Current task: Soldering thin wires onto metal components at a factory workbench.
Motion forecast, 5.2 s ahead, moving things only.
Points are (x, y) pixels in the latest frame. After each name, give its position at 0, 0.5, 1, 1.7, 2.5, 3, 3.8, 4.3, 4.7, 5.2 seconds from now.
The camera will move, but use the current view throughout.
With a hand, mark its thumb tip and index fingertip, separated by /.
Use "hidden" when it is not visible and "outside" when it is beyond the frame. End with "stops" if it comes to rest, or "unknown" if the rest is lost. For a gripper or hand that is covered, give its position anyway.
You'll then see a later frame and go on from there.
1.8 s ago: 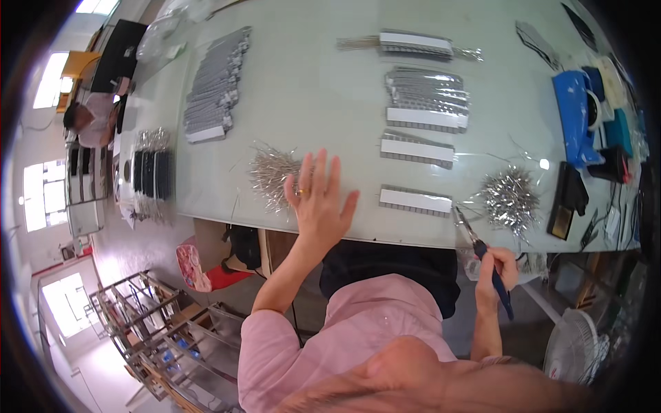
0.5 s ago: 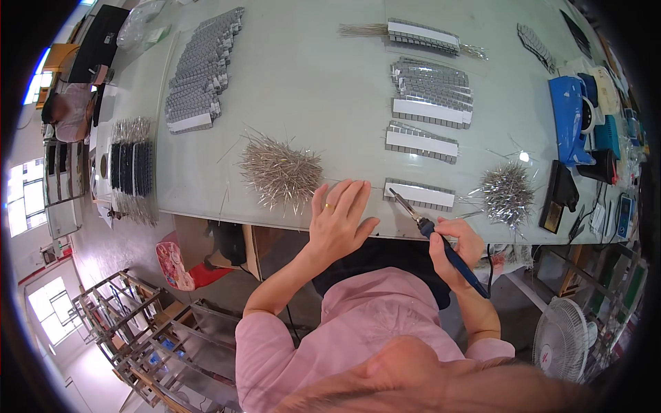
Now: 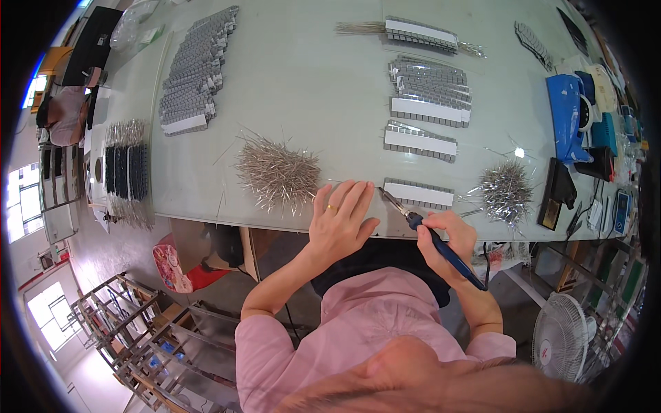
blue-handled soldering iron: (418, 223) (417, 223) (476, 207) (501, 206) (507, 204) (506, 205) (502, 206) (503, 206) (477, 233) (469, 238)
gray and white metal strip: (418, 194) (418, 194) (421, 193) (410, 236) (422, 33) stops
gray and white metal strip: (420, 142) (420, 142) (420, 142) (420, 142) (420, 142) (424, 145) (411, 188) (423, 179) (407, 195) (409, 198)
thin silver wire: hidden (353, 185) (354, 182) (355, 216) hidden hidden hidden hidden hidden hidden
right hand: (420, 228)/(428, 223) (418, 228)/(425, 226) (482, 214)/(484, 207) (497, 211)/(510, 206) (504, 209)/(514, 208) (505, 211)/(513, 206) (500, 212)/(511, 208) (501, 212)/(511, 208) (480, 237)/(485, 238) (471, 240)/(476, 240)

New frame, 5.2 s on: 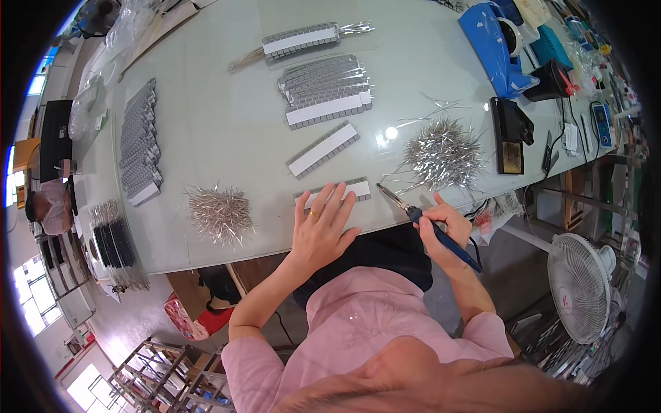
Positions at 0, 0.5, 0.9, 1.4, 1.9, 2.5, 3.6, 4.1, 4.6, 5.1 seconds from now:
blue-handled soldering iron: (417, 216) (418, 215) (418, 214) (413, 218) (436, 206) (423, 204) (351, 240) (357, 230) (420, 188) (439, 181)
gray and white metal strip: (336, 199) (340, 201) (340, 200) (341, 198) (338, 202) (338, 202) (338, 202) (338, 202) (336, 203) (335, 215)
right hand: (421, 218)/(426, 216) (425, 212)/(425, 216) (426, 211)/(427, 214) (419, 219)/(423, 219) (446, 206)/(446, 206) (433, 203)/(432, 203) (357, 243)/(357, 237) (362, 231)/(366, 229) (429, 190)/(429, 184) (449, 184)/(448, 180)

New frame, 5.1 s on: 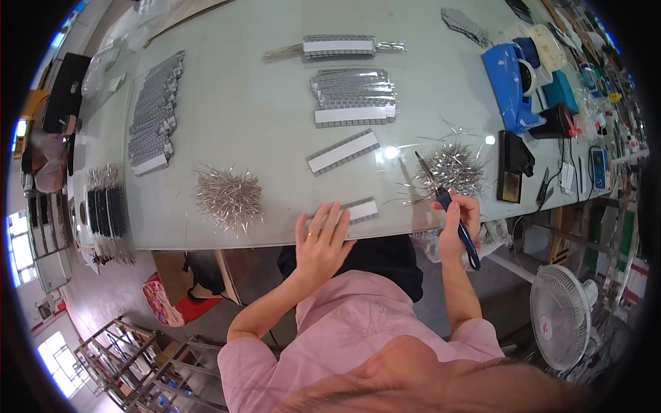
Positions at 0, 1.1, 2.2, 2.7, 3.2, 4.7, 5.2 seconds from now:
blue-handled soldering iron: (444, 198) (454, 183) (452, 187) (439, 206) (429, 227) stops
gray and white metal strip: (343, 216) (340, 42) stops
gray and white metal strip: (343, 152) (343, 152) (343, 152) (345, 187) (353, 187) stops
left hand: (350, 240)/(345, 213) (333, 57)/(339, 39) (349, 141)/(346, 102) (347, 224)/(354, 188) (360, 229)/(370, 196) (279, 195)/(253, 172) (290, 197)/(263, 173)
right hand: (452, 202)/(452, 199) (459, 188)/(459, 186) (456, 190)/(458, 186) (444, 210)/(448, 206) (431, 231)/(436, 228) (435, 230)/(441, 229) (438, 229)/(441, 230)

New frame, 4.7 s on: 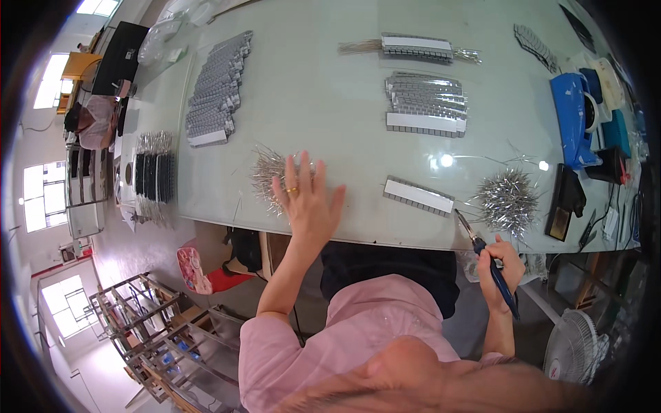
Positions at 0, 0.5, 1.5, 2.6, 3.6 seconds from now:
blue-handled soldering iron: (480, 248) (482, 248) (485, 249) (429, 224) (426, 210)
left hand: (339, 188)/(316, 161) (350, 192)/(326, 164) (334, 194)/(309, 164) (376, 210)/(372, 178) (385, 229)/(389, 213)
right hand: (483, 253)/(489, 253) (486, 252)/(489, 253) (490, 253)/(491, 253) (433, 228)/(437, 226) (432, 210)/(434, 210)

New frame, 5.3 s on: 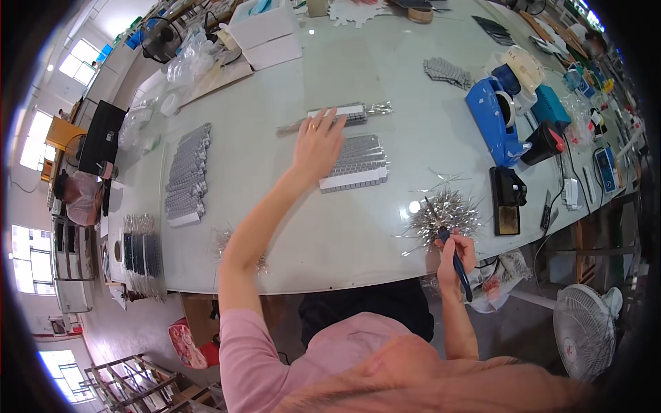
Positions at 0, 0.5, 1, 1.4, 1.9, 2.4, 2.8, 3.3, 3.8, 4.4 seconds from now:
blue-handled soldering iron: (445, 237) (441, 238) (441, 261) (426, 263) (429, 257) (431, 256) (414, 265) (416, 263) (371, 259) (354, 252)
gray and white metal strip: (351, 181) (351, 181) (354, 238) stops
left hand: (340, 141)/(341, 120) (351, 230)/(345, 198) (349, 272)/(351, 239) (352, 273)/(350, 239) (367, 274)/(368, 240) unknown
right hand: (446, 240)/(449, 236) (444, 241)/(447, 237) (445, 263)/(448, 262) (430, 264)/(432, 264) (433, 257)/(435, 257) (436, 253)/(438, 255) (415, 270)/(420, 266) (422, 266)/(423, 264) (376, 260)/(378, 258) (359, 253)/(361, 250)

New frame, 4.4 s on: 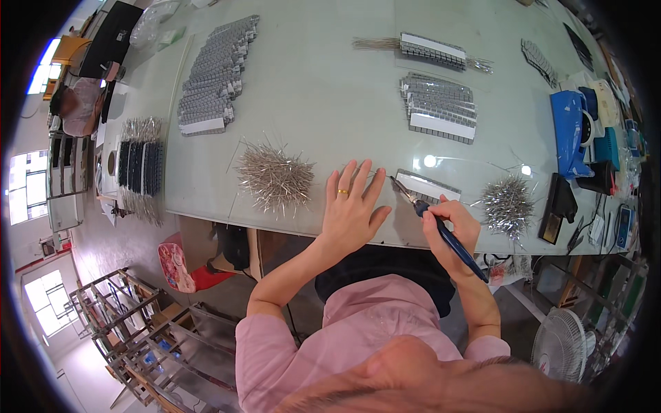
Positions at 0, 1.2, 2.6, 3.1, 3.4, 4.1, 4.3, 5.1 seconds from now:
blue-handled soldering iron: (424, 211) (492, 219) (494, 216) (491, 211) (490, 216) (481, 267) (478, 267) (475, 256)
gray and white metal strip: (428, 188) (426, 190) (436, 47) (444, 51) stops
gray and white metal strip: (442, 126) (442, 126) (442, 126) (435, 134) (410, 195) (415, 205) (412, 206) (419, 212)
right hand: (430, 213)/(433, 211) (498, 221)/(499, 220) (498, 219)/(499, 217) (492, 214)/(495, 213) (491, 219)/(494, 218) (484, 269)/(487, 271) (480, 269)/(484, 269) (481, 257)/(481, 261)

